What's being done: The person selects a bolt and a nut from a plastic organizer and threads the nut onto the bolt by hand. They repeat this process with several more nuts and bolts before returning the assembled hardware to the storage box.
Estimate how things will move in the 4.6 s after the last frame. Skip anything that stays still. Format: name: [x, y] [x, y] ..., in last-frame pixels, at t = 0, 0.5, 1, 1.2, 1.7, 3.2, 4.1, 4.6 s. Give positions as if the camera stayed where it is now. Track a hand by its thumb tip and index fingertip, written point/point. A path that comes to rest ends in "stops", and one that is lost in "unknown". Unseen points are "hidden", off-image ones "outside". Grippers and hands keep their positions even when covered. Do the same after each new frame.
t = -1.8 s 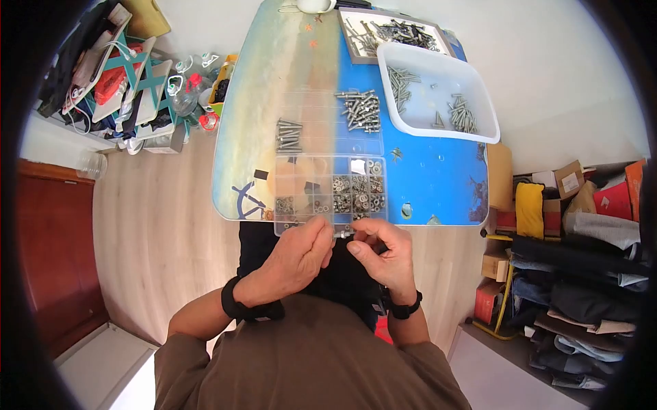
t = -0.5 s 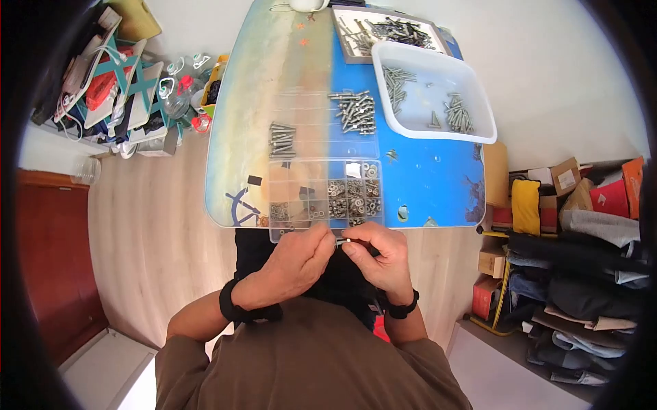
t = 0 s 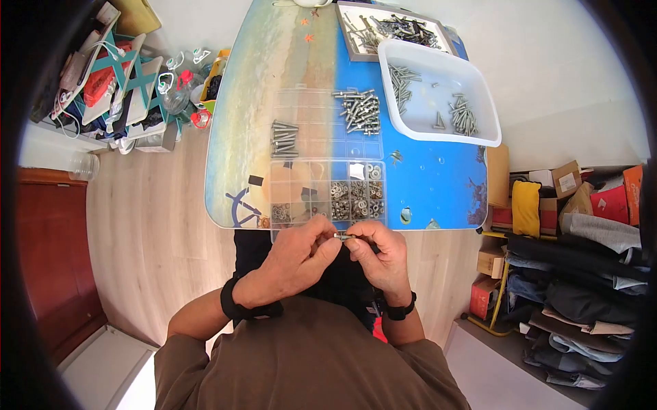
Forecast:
silver bolt: [342, 237] [343, 234] [343, 237] [341, 238] [341, 239] [351, 226] [346, 241] [288, 174]
small hex nut: [349, 237] [350, 235] [350, 237] [348, 236] [345, 238] [386, 208] hidden hidden
left hand: [334, 241]/[327, 243] [334, 235]/[329, 230] [334, 235]/[322, 242] [334, 234]/[321, 243] [334, 237]/[322, 248] [344, 220]/[331, 233] [338, 239]/[330, 249] [284, 176]/[279, 177]
right hand: [347, 241]/[349, 235] [345, 239]/[346, 230] [346, 240]/[346, 228] [344, 241]/[344, 229] [345, 243]/[344, 232] [384, 211]/[390, 200] [342, 249]/[348, 231] [380, 194]/[387, 183]

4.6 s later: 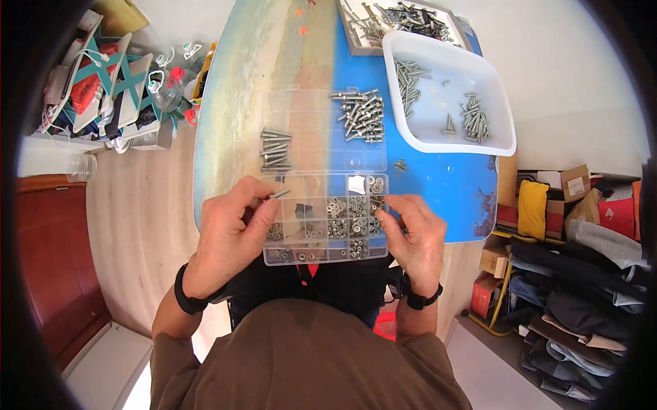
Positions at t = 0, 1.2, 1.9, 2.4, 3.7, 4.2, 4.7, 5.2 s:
silver bolt: [279, 194] [255, 145] [284, 118] stops
silver bolt: hidden hidden hidden [369, 131] [330, 280] [347, 320] [325, 314] [335, 310]
small hex nut: hidden hidden hidden hidden [331, 284] [345, 321] [339, 317] [332, 313]
left hand: [272, 200]/[268, 200] [257, 147]/[258, 136] [257, 148]/[260, 138] [255, 157]/[259, 135] [329, 290]/[340, 286] [339, 326]/[339, 326] [330, 322]/[324, 319] [322, 314]/[322, 314]
right hand: [381, 213]/[389, 202] [373, 199]/[384, 181] [380, 191]/[389, 174] [378, 154]/[376, 128] [335, 293]/[340, 294] [349, 322]/[352, 308] [332, 316]/[332, 300] [339, 314]/[348, 287]

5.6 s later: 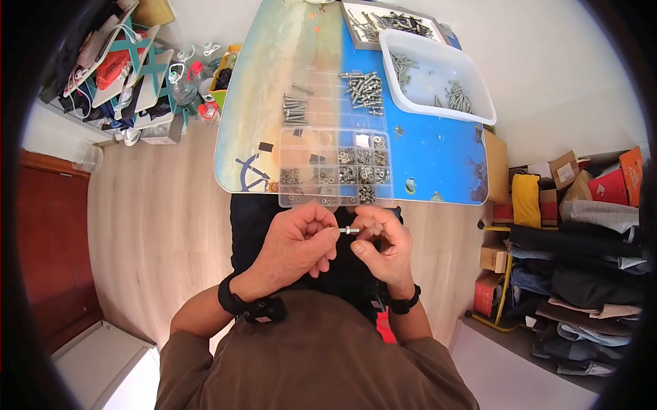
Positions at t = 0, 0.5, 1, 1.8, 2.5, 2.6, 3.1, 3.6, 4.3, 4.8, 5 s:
silver bolt: [347, 231] [355, 230] [352, 227] [360, 211] [365, 211] [366, 211] [377, 211] [385, 202] [356, 198] [358, 192] [354, 191]
small hex nut: [348, 231] [365, 231] [367, 228] hidden hidden hidden hidden hidden [366, 199] [370, 192] [363, 190]
left hand: [335, 231]/[334, 232] [352, 235]/[347, 233] [348, 231]/[344, 225] [357, 221]/[357, 202] [358, 215]/[357, 209] [359, 214]/[358, 210] [368, 204]/[365, 218] [379, 197]/[379, 212] [342, 193]/[333, 216] [344, 184]/[330, 208] [341, 186]/[331, 208]
right hand: [348, 242]/[358, 208] [356, 236]/[361, 206] [351, 237]/[354, 217] [371, 215]/[370, 205] [373, 212]/[371, 206] [371, 214]/[371, 206] [382, 220]/[385, 206] [394, 197]/[393, 203] [361, 204]/[368, 195] [370, 185]/[364, 187] [367, 191]/[367, 191]

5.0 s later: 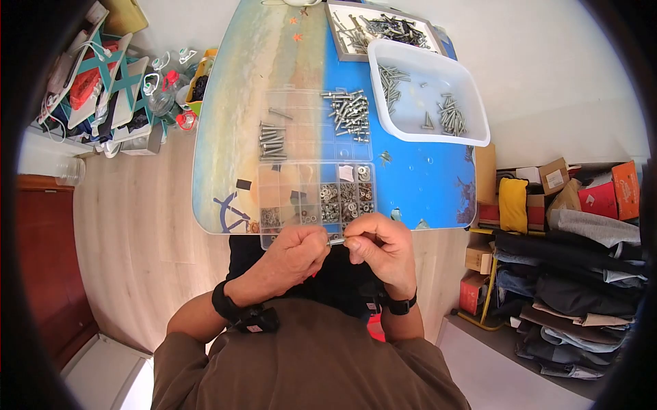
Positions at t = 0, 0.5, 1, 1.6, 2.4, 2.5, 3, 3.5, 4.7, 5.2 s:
silver bolt: [337, 242] [339, 236] [336, 239] [339, 234] [335, 226] [335, 226] [351, 238] [342, 228] [272, 119] [276, 117]
small hex nut: [346, 240] [350, 234] [343, 237] [346, 231] [370, 220] [369, 213] hidden hidden hidden hidden
left hand: [324, 237]/[314, 261] [322, 231]/[310, 254] [324, 233]/[308, 252] [326, 229]/[314, 243] [325, 217]/[311, 242] [325, 217]/[311, 242] [344, 229]/[333, 246] [331, 223]/[322, 242] [260, 123]/[260, 119] [262, 115]/[264, 108]
right hand: [350, 240]/[350, 240] [346, 242]/[345, 235] [340, 244]/[347, 237] [347, 234]/[347, 228] [369, 222]/[378, 215] [369, 218]/[378, 212] [343, 243]/[348, 222] [364, 233]/[369, 221] [361, 170]/[363, 159] [361, 172]/[362, 159]

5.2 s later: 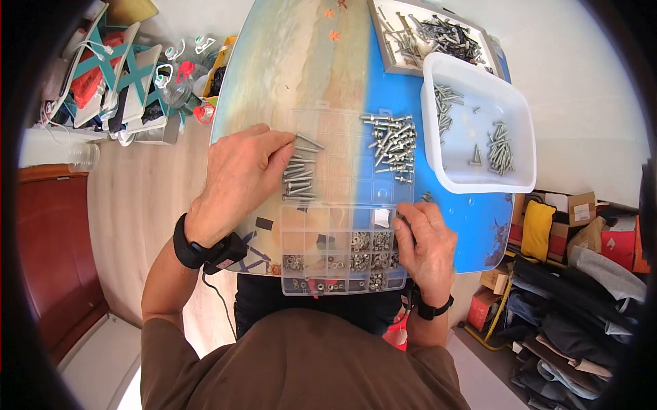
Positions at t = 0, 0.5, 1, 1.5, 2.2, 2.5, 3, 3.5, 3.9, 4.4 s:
silver bolt: [403, 180] [403, 180] [403, 180] [403, 181] [408, 195] [390, 259] [382, 312] [381, 330] [374, 328] [378, 315]
small hex nut: hidden hidden hidden hidden [408, 195] [390, 262] [385, 315] [385, 338] [377, 333] [378, 320]
left hand: [287, 147]/[290, 137] [285, 141]/[298, 129] [292, 138]/[292, 134] [283, 137]/[287, 135] [276, 146]/[291, 127] [356, 283]/[363, 257] [371, 324]/[377, 312] [372, 349]/[376, 335] [367, 342]/[366, 332] [368, 321]/[370, 314]

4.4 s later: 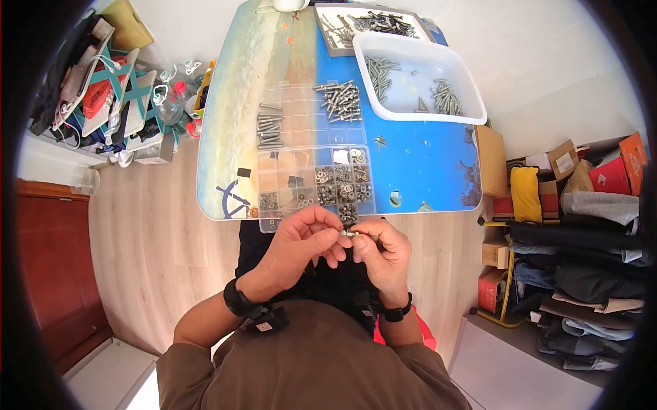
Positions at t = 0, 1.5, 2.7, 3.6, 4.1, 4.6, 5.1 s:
silver bolt: [348, 234] [341, 231] [339, 234] [331, 230] [335, 226] [339, 224] [341, 218]
small hex nut: [346, 234] [343, 229] [346, 233] [333, 230] [338, 225] [341, 223] [364, 191]
left hand: [334, 231]/[338, 228] [335, 230]/[332, 249] [331, 231]/[324, 250] [325, 224]/[323, 239] [329, 225]/[323, 234] [332, 226]/[327, 232] [327, 215]/[323, 227]
right hand: [354, 238]/[352, 230] [345, 235]/[347, 218] [348, 238]/[351, 218] [334, 232]/[333, 219] [341, 229]/[341, 221] [341, 228]/[345, 228] [366, 194]/[371, 187]

